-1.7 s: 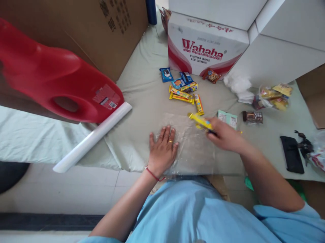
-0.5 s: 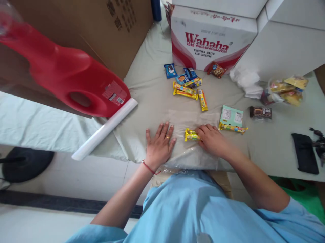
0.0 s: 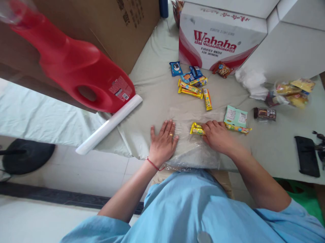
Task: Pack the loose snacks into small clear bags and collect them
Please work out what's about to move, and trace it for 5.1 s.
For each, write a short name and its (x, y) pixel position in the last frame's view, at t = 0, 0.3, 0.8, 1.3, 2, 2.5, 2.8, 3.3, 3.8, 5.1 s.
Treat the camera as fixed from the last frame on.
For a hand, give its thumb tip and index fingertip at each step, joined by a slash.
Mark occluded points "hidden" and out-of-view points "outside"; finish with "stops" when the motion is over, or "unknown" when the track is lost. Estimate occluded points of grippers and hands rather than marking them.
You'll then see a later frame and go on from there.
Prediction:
bundle of yellow snack bars with a dark packet: (200, 130) (204, 129) (182, 135) (189, 137) (189, 137) (183, 135) (190, 136) (179, 132) (184, 134) (191, 135)
clear plastic wrap sheet: (193, 142) (194, 142) (193, 141) (191, 138) (191, 131) (190, 128) (190, 127) (188, 131) (190, 134) (196, 136)
left hand: (176, 136)/(176, 123) (177, 136)/(176, 122) (173, 136)/(173, 123) (161, 151)/(175, 143) (164, 128)/(162, 134) (155, 136)/(160, 131) (182, 140)/(188, 134) (181, 140)/(185, 139) unknown
right hand: (204, 135)/(202, 128) (210, 134)/(209, 129) (188, 140)/(185, 134) (203, 162)/(198, 153) (218, 131)/(214, 132) (187, 139)/(183, 137) (192, 118)/(189, 107) (188, 136)/(183, 134) (185, 145)/(177, 142) (209, 136)/(209, 133)

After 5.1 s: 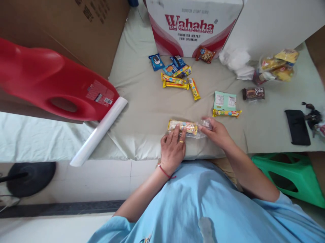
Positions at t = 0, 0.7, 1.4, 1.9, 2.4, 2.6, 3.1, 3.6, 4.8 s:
bundle of yellow snack bars with a dark packet: (183, 128) (173, 126) (181, 123) (184, 123) (206, 128) (256, 115) (265, 100) hidden (273, 98)
clear plastic wrap sheet: (188, 128) (174, 126) (181, 123) (184, 123) (206, 128) (256, 115) (265, 100) hidden (273, 98)
clear plastic wrap sheet: hidden hidden hidden hidden hidden hidden hidden (237, 62) (201, 126)
left hand: (181, 142)/(186, 129) (182, 143)/(186, 136) (160, 146)/(167, 149) (173, 135)/(175, 132) (195, 136)/(192, 134) (181, 132)/(179, 132) (158, 132)/(158, 131) (160, 133)/(162, 132) (194, 132)/(188, 129)
right hand: (199, 125)/(201, 122) (174, 122)/(174, 124) (174, 132)/(171, 129) (185, 124)/(178, 117) (211, 130)/(208, 124) (258, 112)/(258, 109) (267, 94)/(270, 93) (242, 62)/(240, 62) (207, 125)/(208, 126)

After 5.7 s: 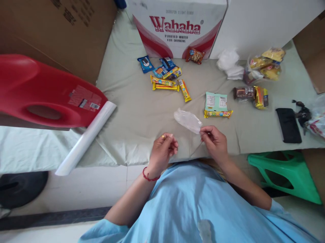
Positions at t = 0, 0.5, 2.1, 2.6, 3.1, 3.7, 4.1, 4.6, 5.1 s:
clear plastic wrap sheet: (188, 122) (186, 133) (181, 125) (185, 135) (185, 140) (180, 143) (175, 135) (182, 122) (178, 133)
left hand: (175, 133)/(173, 141) (185, 135)/(183, 137) (149, 124)/(149, 132) (153, 135)/(152, 139) (154, 143)/(154, 143) (151, 140)/(153, 138) (131, 127)/(124, 116) (189, 142)/(175, 134) (161, 130)/(162, 136)
right hand: (201, 132)/(200, 132) (193, 138)/(193, 131) (226, 120)/(230, 117) (234, 100)/(238, 101) (207, 92)/(208, 93) (193, 126)/(189, 120) (186, 122)/(188, 122) (187, 123)/(186, 124) (188, 120)/(186, 120)

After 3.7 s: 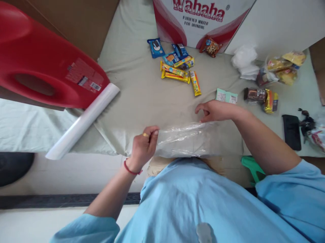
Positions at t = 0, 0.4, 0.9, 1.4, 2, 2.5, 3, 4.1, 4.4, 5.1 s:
clear plastic wrap sheet: (185, 138) (180, 130) (189, 117) (186, 127) (180, 124) (180, 124) stops
single yellow snack bar: (195, 83) (195, 83) (195, 83) (195, 83) (195, 83) (195, 83) (195, 83) (194, 78) (183, 54) (180, 63)
pair of yellow snack bars: (175, 73) (175, 73) (175, 73) (175, 73) (175, 73) (175, 73) (175, 73) (175, 73) (175, 73) (171, 80)
left hand: (157, 131)/(158, 130) (139, 114)/(133, 102) (200, 138)/(185, 128) (170, 122)/(169, 129) (150, 135)/(163, 127) (152, 132)/(158, 122) (149, 126)/(150, 117) (162, 120)/(160, 106) stops
right hand: (201, 122)/(196, 116) (194, 117)/(195, 118) (194, 118)/(193, 119) (196, 115)/(193, 115) (201, 113)/(200, 114) (195, 108)/(197, 108) (205, 98)/(200, 97) (195, 84)/(196, 82) (184, 63)/(186, 61) (175, 87)/(171, 76)

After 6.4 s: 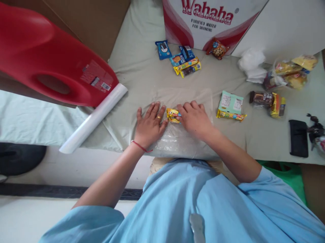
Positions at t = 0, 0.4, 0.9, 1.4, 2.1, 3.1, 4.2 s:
clear plastic wrap sheet: (183, 125) (183, 126) (183, 126) (183, 125) (183, 126) (182, 114) (181, 110)
pair of yellow snack bars: (176, 115) (176, 120) (180, 114) (181, 113) (176, 120) (183, 120) (184, 118)
right hand: (178, 117)/(177, 108) (178, 128)/(174, 114) (184, 120)/(181, 112) (184, 120)/(182, 110) (176, 125)/(173, 115) (203, 128)/(200, 131) (199, 110)/(200, 113)

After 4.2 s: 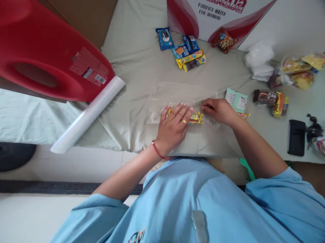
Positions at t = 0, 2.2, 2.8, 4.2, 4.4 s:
clear plastic wrap sheet: (184, 108) (194, 115) (192, 113) stops
yellow snack bar with colorful print: (243, 115) (243, 115) (243, 115) (236, 118) (229, 114)
left hand: (187, 125)/(195, 113) (174, 119)/(176, 118) (186, 129)/(187, 114) stops
right hand: (203, 109)/(203, 111) (183, 126)/(176, 124) (206, 117)/(207, 115) (206, 109)/(209, 99) (210, 114)/(211, 114)

